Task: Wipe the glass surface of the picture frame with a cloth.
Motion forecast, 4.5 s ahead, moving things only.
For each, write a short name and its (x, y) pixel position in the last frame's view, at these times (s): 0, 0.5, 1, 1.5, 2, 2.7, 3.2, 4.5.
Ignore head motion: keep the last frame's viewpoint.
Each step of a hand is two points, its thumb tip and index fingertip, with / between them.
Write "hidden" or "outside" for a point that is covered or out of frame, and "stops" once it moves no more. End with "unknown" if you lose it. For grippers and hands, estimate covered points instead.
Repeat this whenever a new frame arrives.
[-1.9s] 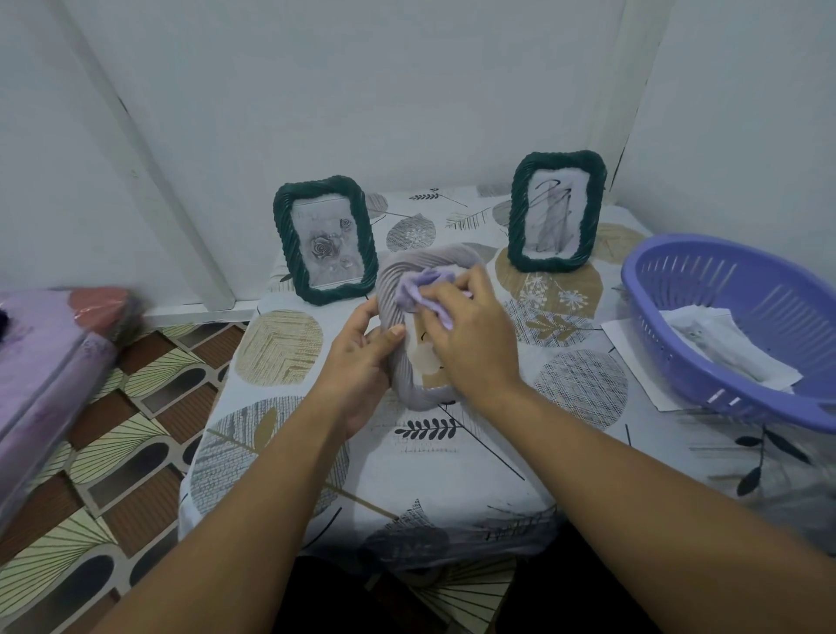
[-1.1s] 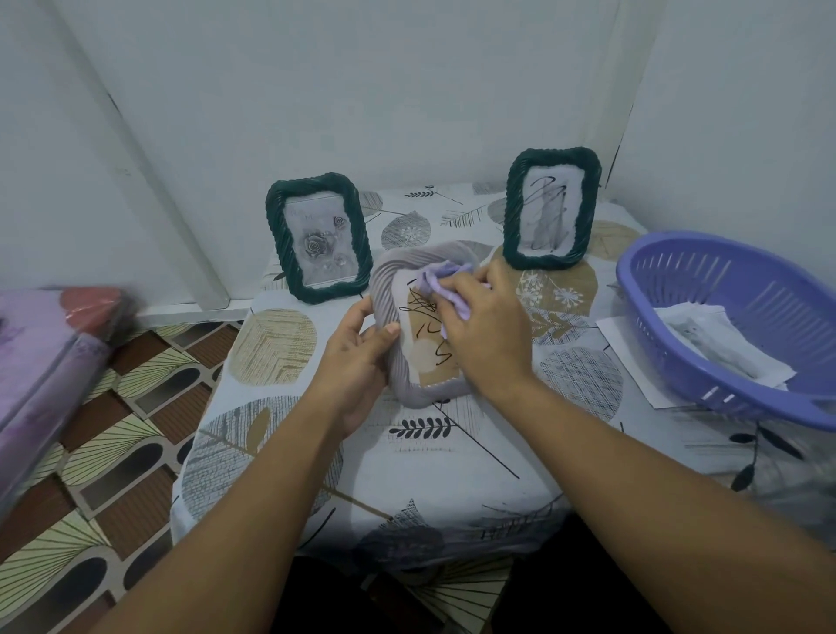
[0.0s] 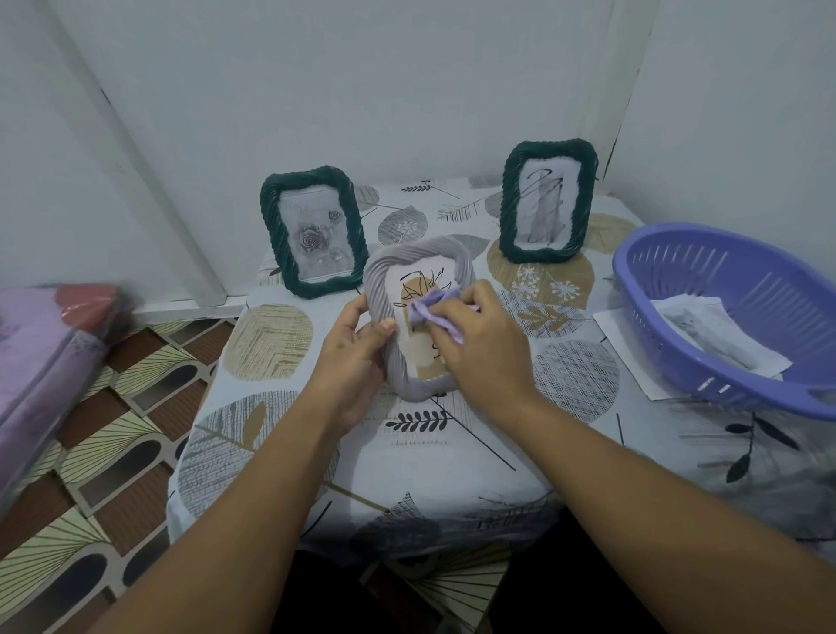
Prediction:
lavender cleaning cloth: (435, 310) (431, 304) (428, 327) (445, 269) (407, 284) (407, 277) (434, 260) (424, 264)
right hand: (428, 317)/(435, 313) (425, 311)/(434, 308) (421, 339)/(425, 329) (439, 266)/(447, 272) (401, 293)/(413, 292) (401, 287)/(415, 289) (429, 259)/(443, 264) (418, 266)/(432, 270)

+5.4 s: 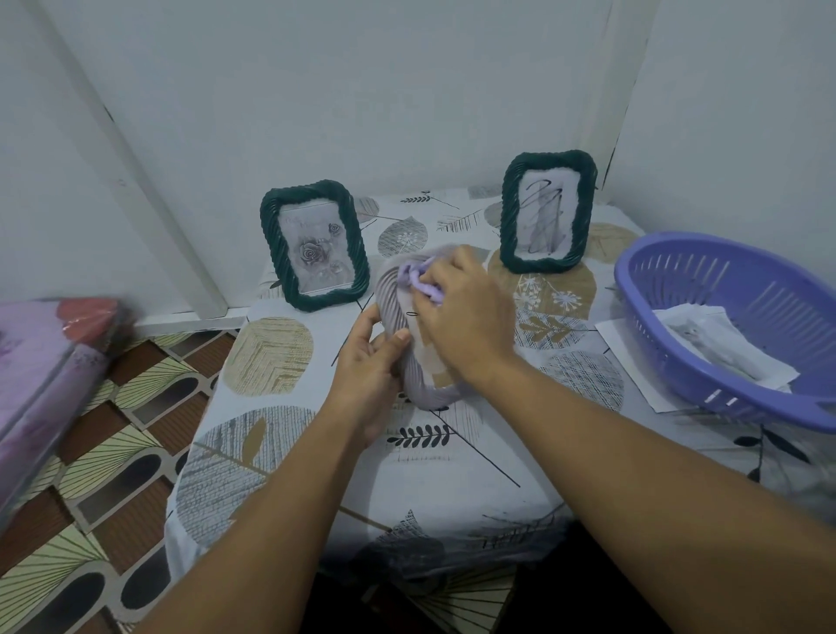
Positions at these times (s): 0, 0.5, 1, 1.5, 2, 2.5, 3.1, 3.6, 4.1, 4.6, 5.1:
lavender cleaning cloth: (419, 278) (440, 301) (472, 339) (480, 328) (474, 332) (459, 349) (482, 347) (485, 352) (473, 302) (464, 303) (476, 331)
right hand: (415, 285)/(428, 287) (437, 306)/(450, 311) (464, 344)/(473, 344) (472, 331)/(480, 328) (463, 335)/(474, 336) (449, 356)/(460, 360) (472, 352)/(479, 350) (475, 358)/(482, 357) (463, 302)/(470, 306) (456, 306)/(455, 301) (467, 335)/(467, 324)

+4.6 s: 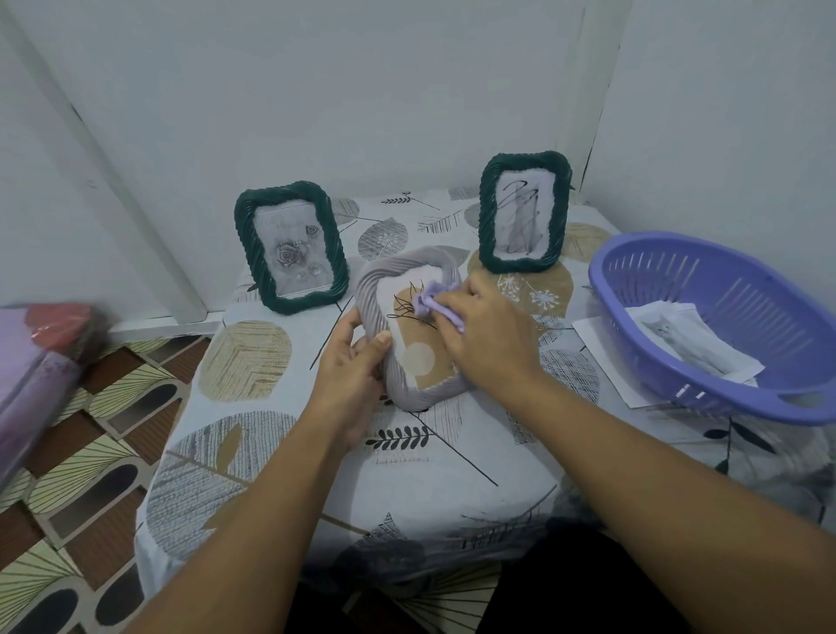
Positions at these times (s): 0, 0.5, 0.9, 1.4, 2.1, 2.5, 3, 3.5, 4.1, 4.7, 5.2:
gray rope-edged picture frame: (418, 328) (419, 329) (422, 328) (422, 330) (418, 368) (418, 368) (419, 361) (421, 357) (421, 318) (421, 318) (416, 313)
lavender cleaning cloth: (436, 303) (450, 333) (460, 354) (467, 344) (394, 333) (300, 372) (279, 369) stops
left hand: (390, 336)/(385, 306) (391, 338)/(384, 306) (392, 338)/(386, 308) (390, 339)/(388, 314) (377, 311)/(389, 328) (285, 341)/(285, 360) (359, 337)/(346, 352) (382, 333)/(361, 344) (382, 301)/(397, 335) (364, 284)/(403, 316) (372, 278)/(415, 294)
right hand: (433, 307)/(433, 301) (444, 336)/(445, 325) (450, 357)/(450, 348) (449, 340)/(453, 338) (410, 314)/(403, 313) (456, 321)/(456, 321) (468, 333)/(466, 348) (446, 337)/(450, 346) (463, 325)/(452, 319) (465, 327)/(452, 316) (464, 317)/(451, 310)

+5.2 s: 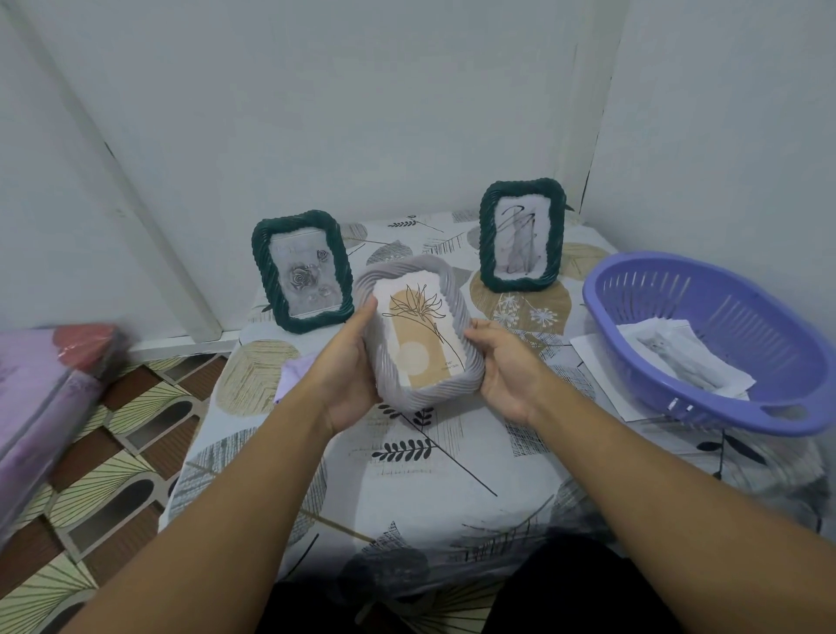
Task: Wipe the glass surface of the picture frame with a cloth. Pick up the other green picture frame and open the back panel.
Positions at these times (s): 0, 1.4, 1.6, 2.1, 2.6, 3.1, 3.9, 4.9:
gray rope-edged picture frame: (418, 332) (419, 258) stops
green picture frame with scribble drawing: (521, 235) (521, 235) (521, 235) (521, 235) (521, 235) (521, 234) (533, 208) (437, 331)
left hand: (378, 300)/(418, 314) (398, 279)/(401, 270) (397, 277)/(399, 265) (395, 279)/(392, 275) (457, 220)/(459, 220) (494, 225)/(484, 215) (496, 201)/(496, 183) (409, 317)/(402, 311)
right hand: (464, 335)/(453, 329) (448, 279)/(452, 267) (446, 276)/(450, 264) (451, 282)/(452, 277) (528, 239)/(534, 224) (560, 239)/(574, 228) (583, 217)/(575, 190) (470, 311)/(469, 297)

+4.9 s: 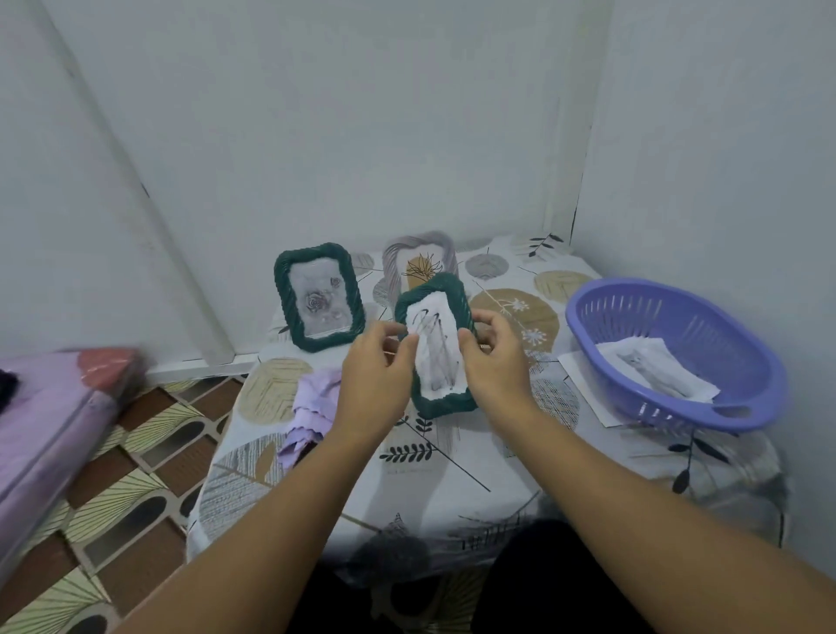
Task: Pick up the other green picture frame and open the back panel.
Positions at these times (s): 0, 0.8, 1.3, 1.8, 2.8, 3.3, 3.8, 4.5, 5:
green picture frame with scribble drawing: (436, 345) (408, 368) (423, 401) (430, 411) stops
left hand: (412, 332)/(406, 327) (370, 341)/(375, 357) (397, 377)/(394, 385) (405, 398)/(387, 405) (390, 373)/(396, 368) (396, 374)/(400, 371) (389, 373)/(390, 374) (392, 371)/(391, 374) (387, 376)/(392, 373)
right hand: (464, 328)/(463, 315) (415, 348)/(419, 326) (425, 389)/(458, 368) (429, 401)/(466, 375) (444, 379)/(446, 360) (443, 377)/(446, 358) (441, 376)/(443, 357) (443, 377)/(445, 364) (443, 377)/(444, 365)

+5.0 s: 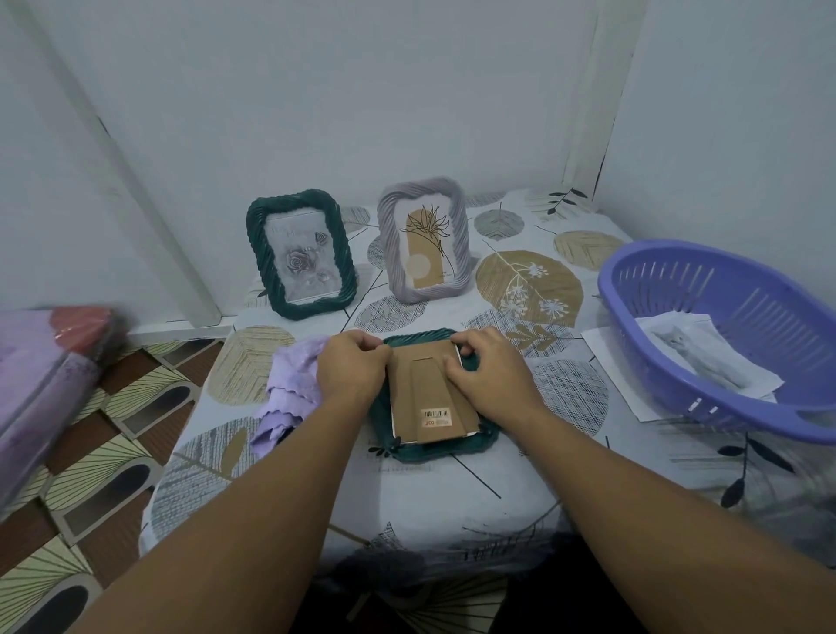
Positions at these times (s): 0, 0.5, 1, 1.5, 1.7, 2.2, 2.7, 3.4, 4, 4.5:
left hand: (380, 351)/(386, 348) (372, 351)/(382, 345) (373, 351)/(382, 344) (374, 351)/(383, 344) (374, 352)/(383, 344) (373, 352)/(384, 344) (390, 414)/(386, 415) (395, 451)/(394, 447) (396, 449)/(404, 446) (395, 448)/(404, 446)
right hand: (446, 355)/(448, 340) (446, 353)/(446, 331) (465, 326)/(465, 329) (459, 334)/(463, 340) (462, 335)/(464, 342) (456, 336)/(460, 338) (467, 412)/(467, 404) (463, 419)/(466, 405) stops

